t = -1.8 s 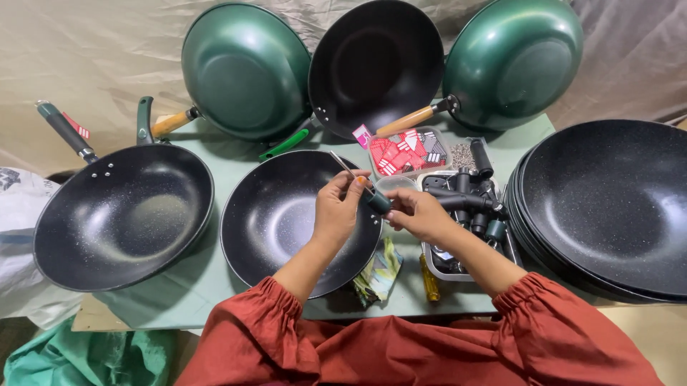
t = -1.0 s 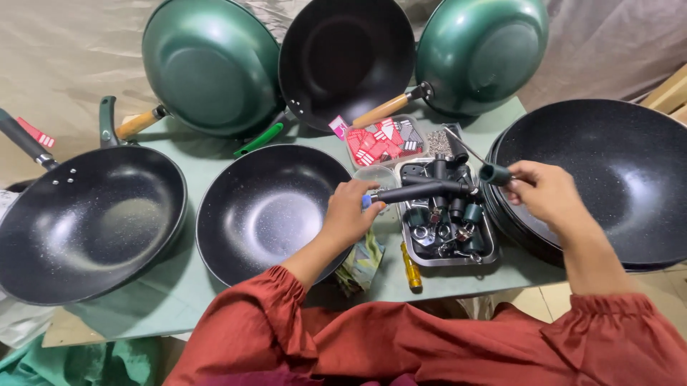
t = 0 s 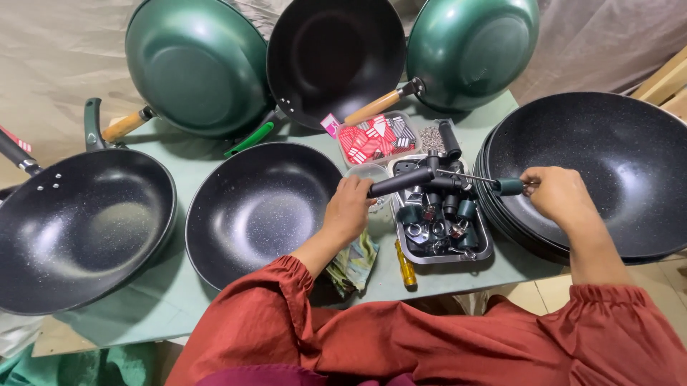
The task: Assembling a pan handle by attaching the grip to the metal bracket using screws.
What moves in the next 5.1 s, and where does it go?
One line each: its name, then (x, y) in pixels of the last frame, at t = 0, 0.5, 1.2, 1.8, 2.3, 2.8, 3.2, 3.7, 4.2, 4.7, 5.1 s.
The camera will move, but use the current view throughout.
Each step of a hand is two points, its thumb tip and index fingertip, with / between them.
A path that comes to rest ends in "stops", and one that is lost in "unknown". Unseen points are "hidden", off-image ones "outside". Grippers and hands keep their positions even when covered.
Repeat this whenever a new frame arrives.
green end cap with long eye bolt: (509, 187) (466, 182) (443, 188) stops
right hand: (532, 187)/(518, 185) (492, 181)/(484, 182) (449, 200)/(447, 177) (444, 196)/(440, 174) (437, 198)/(436, 172) (436, 196)/(435, 172) (433, 194)/(436, 176) (436, 199)/(436, 179) (454, 194)/(443, 169) (457, 184)/(452, 180) (444, 201)/(440, 175)

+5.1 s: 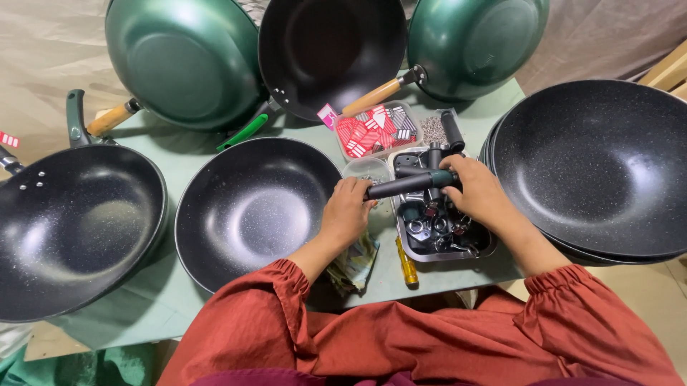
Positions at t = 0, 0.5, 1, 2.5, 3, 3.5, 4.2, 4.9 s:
right hand: (446, 193)/(442, 166) (446, 177)/(444, 168) (462, 176)/(451, 171) (465, 167)/(455, 165) stops

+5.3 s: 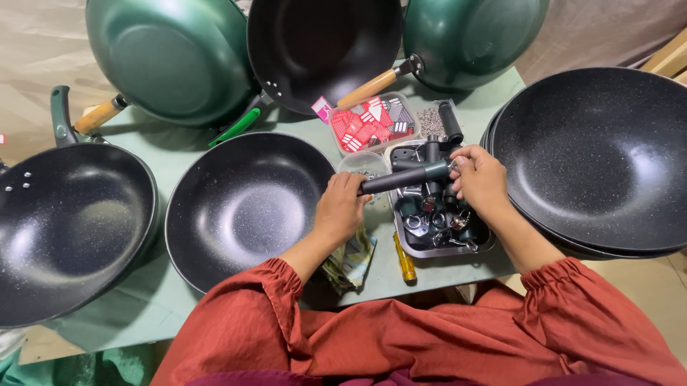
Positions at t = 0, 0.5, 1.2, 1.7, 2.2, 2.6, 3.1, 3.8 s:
right hand: (461, 160)/(450, 159) (461, 159)/(450, 158) (462, 158)/(451, 158) (461, 159)/(451, 158) (462, 159)/(449, 159) (462, 157)/(449, 158) (461, 160)/(448, 162) (442, 172)/(441, 163)

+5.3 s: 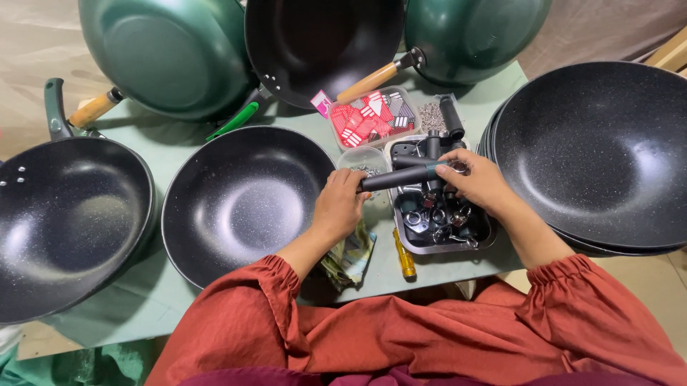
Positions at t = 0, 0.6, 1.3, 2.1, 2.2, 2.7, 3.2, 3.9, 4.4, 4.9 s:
right hand: (439, 169)/(441, 161) (439, 169)/(442, 159) (438, 171)/(442, 164) (440, 171)/(442, 163) (441, 167)/(442, 164) (441, 167)/(442, 166) (454, 162)/(443, 157) (454, 160)/(446, 160) (460, 168)/(450, 163) (459, 164)/(451, 161)

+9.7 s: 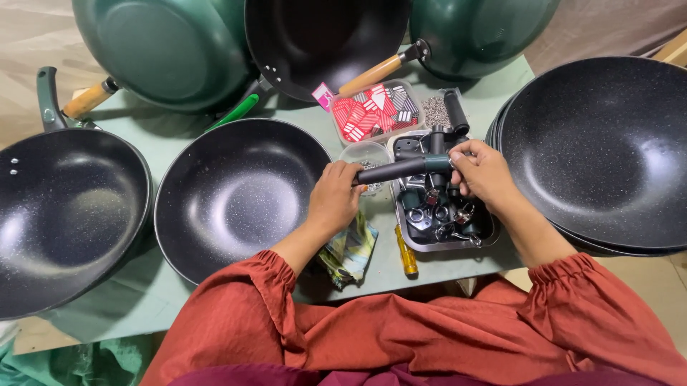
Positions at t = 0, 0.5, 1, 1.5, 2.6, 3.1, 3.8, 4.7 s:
right hand: (456, 155)/(450, 153) (451, 164)/(448, 147) (455, 168)/(446, 144) (454, 159)/(442, 156) (452, 167)/(447, 147) (452, 168)/(442, 150) (449, 156)/(445, 168) (454, 158)/(448, 146)

